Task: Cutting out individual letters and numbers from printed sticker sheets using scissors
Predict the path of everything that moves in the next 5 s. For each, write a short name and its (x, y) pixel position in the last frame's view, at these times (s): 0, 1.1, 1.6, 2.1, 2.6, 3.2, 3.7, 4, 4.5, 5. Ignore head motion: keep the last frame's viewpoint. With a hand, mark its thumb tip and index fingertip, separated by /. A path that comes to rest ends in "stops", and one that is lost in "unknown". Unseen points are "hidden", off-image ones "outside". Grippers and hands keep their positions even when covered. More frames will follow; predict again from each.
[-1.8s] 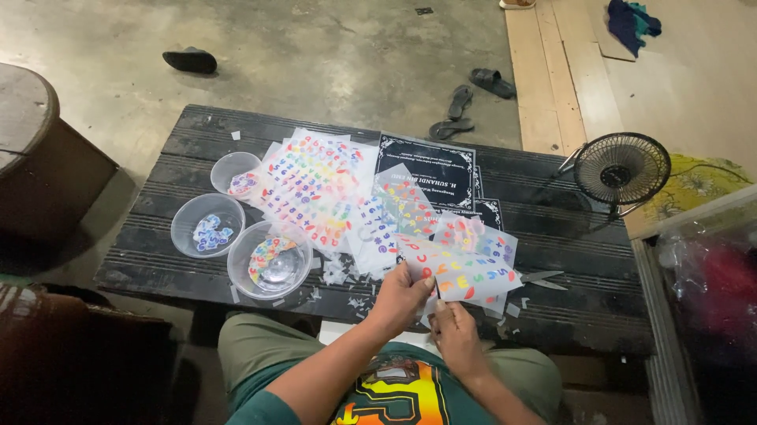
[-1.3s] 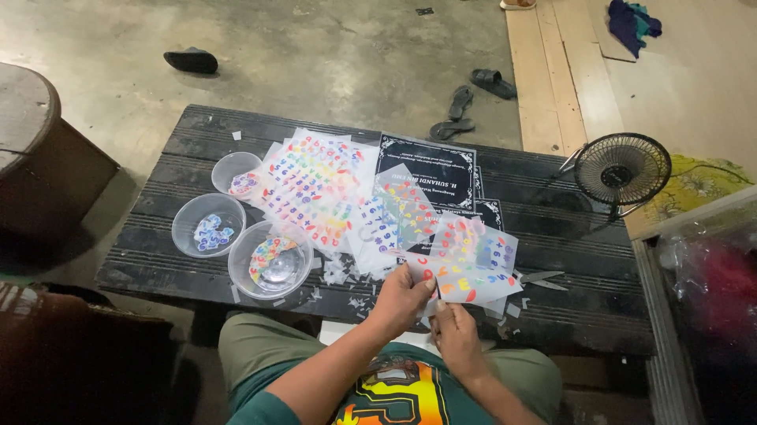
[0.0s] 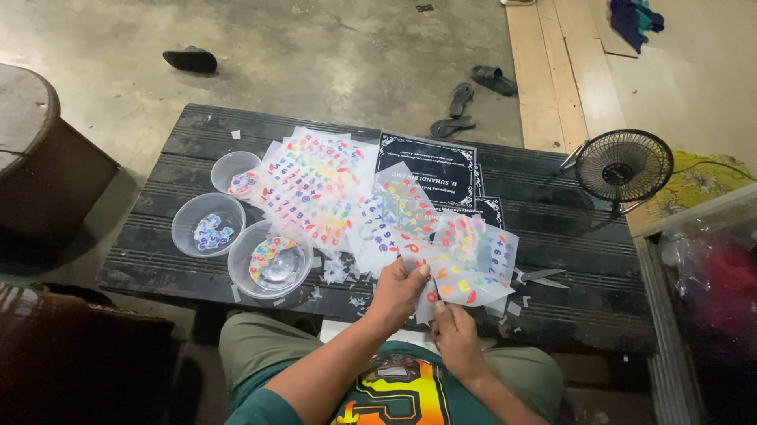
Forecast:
translucent rainbow alphabet sticker sheet: (454, 277) (454, 276) (450, 262) (403, 261) (424, 278) (426, 293) (432, 254) (424, 300) (452, 287) (451, 288)
left hand: (426, 266)/(429, 265) (429, 272)/(435, 266) (431, 289)/(432, 271) (416, 262)/(419, 263) (424, 276)/(411, 276) (420, 267)/(410, 271) (427, 273)/(424, 279) (418, 263)/(415, 270) (422, 267)/(418, 276) (419, 269)/(413, 279)
right hand: (438, 303)/(436, 327) (437, 304)/(434, 326) (444, 300)/(437, 324) (447, 304)/(430, 298) (455, 302)/(434, 298) (434, 306)/(413, 311) (432, 303)/(422, 318) (434, 303)/(420, 312) (435, 302)/(427, 320) (434, 303)/(424, 317)

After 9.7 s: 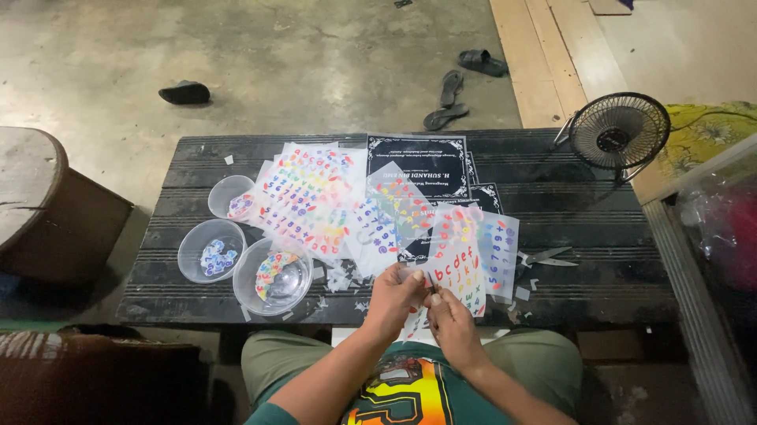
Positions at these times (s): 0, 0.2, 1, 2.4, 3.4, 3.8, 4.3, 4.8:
small black thread snips: (434, 288) (434, 288) (434, 288) (435, 288) (436, 287) (436, 284) (441, 260) (420, 258)
translucent rainbow alphabet sticker sheet: (451, 288) (450, 288) (425, 308) (421, 310) (420, 311) (421, 307) (428, 279) (445, 258)
left hand: (420, 271)/(416, 280) (420, 272)/(414, 281) (422, 274)/(417, 282) (423, 278)/(418, 286) (426, 279)/(419, 286) (427, 278)/(423, 284) (421, 248)/(418, 251) (410, 254)/(409, 256)
right hand: (434, 295)/(425, 302) (433, 296)/(428, 311) (435, 294)/(429, 310) (434, 294)/(434, 314) (437, 293)/(427, 305) (436, 288)/(430, 305) (444, 256)/(438, 269) (419, 264)/(414, 268)

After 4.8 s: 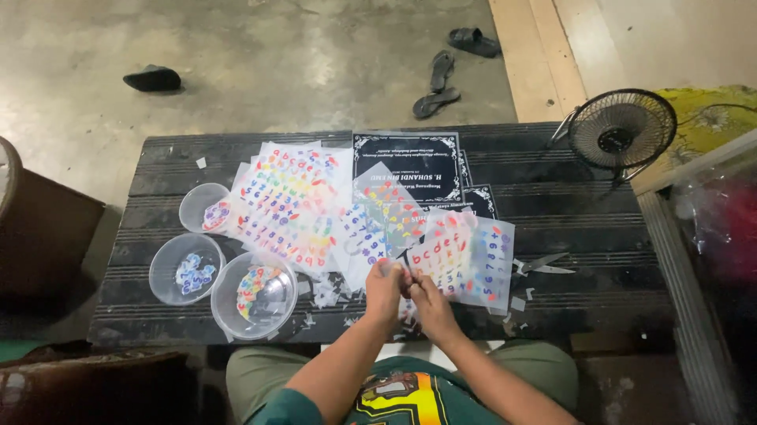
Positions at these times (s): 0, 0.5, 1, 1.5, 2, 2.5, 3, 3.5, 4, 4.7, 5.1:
small black thread snips: (412, 274) (448, 291) (454, 297) (463, 296) (441, 324) (436, 327) (441, 323) stops
translucent rainbow alphabet sticker sheet: (438, 274) (420, 303) stops
small red letter sticker piece: hidden (371, 270) (427, 309) (430, 319) (413, 294) (413, 300) (425, 315) (431, 318) stops
left hand: (401, 270)/(400, 272) (367, 267)/(362, 258) (419, 306)/(421, 306) (425, 314)/(419, 324) (407, 291)/(404, 299) (407, 297)/(402, 300) (421, 310)/(411, 310) (426, 314)/(409, 320) (427, 314)/(409, 321) (427, 312)/(411, 319) (428, 312)/(415, 319)
right hand: (410, 282)/(405, 285) (435, 295)/(434, 305) (434, 311)/(433, 310) (441, 308)/(437, 308) (448, 326)/(422, 325) (445, 331)/(421, 328) (444, 332)/(432, 343) (443, 333)/(435, 346) (445, 333)/(434, 341) (444, 332)/(437, 345) (445, 332)/(434, 339)

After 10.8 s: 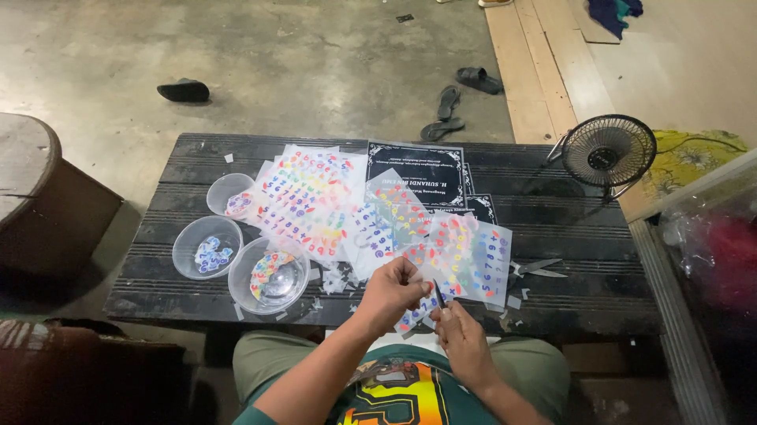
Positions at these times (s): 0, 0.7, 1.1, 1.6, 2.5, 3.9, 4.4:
left hand: (428, 285)/(411, 285) (427, 286)/(413, 282) (426, 287)/(409, 280) (426, 273)/(419, 271) (429, 277)/(424, 281) (428, 285)/(425, 287) (430, 282)/(423, 280)

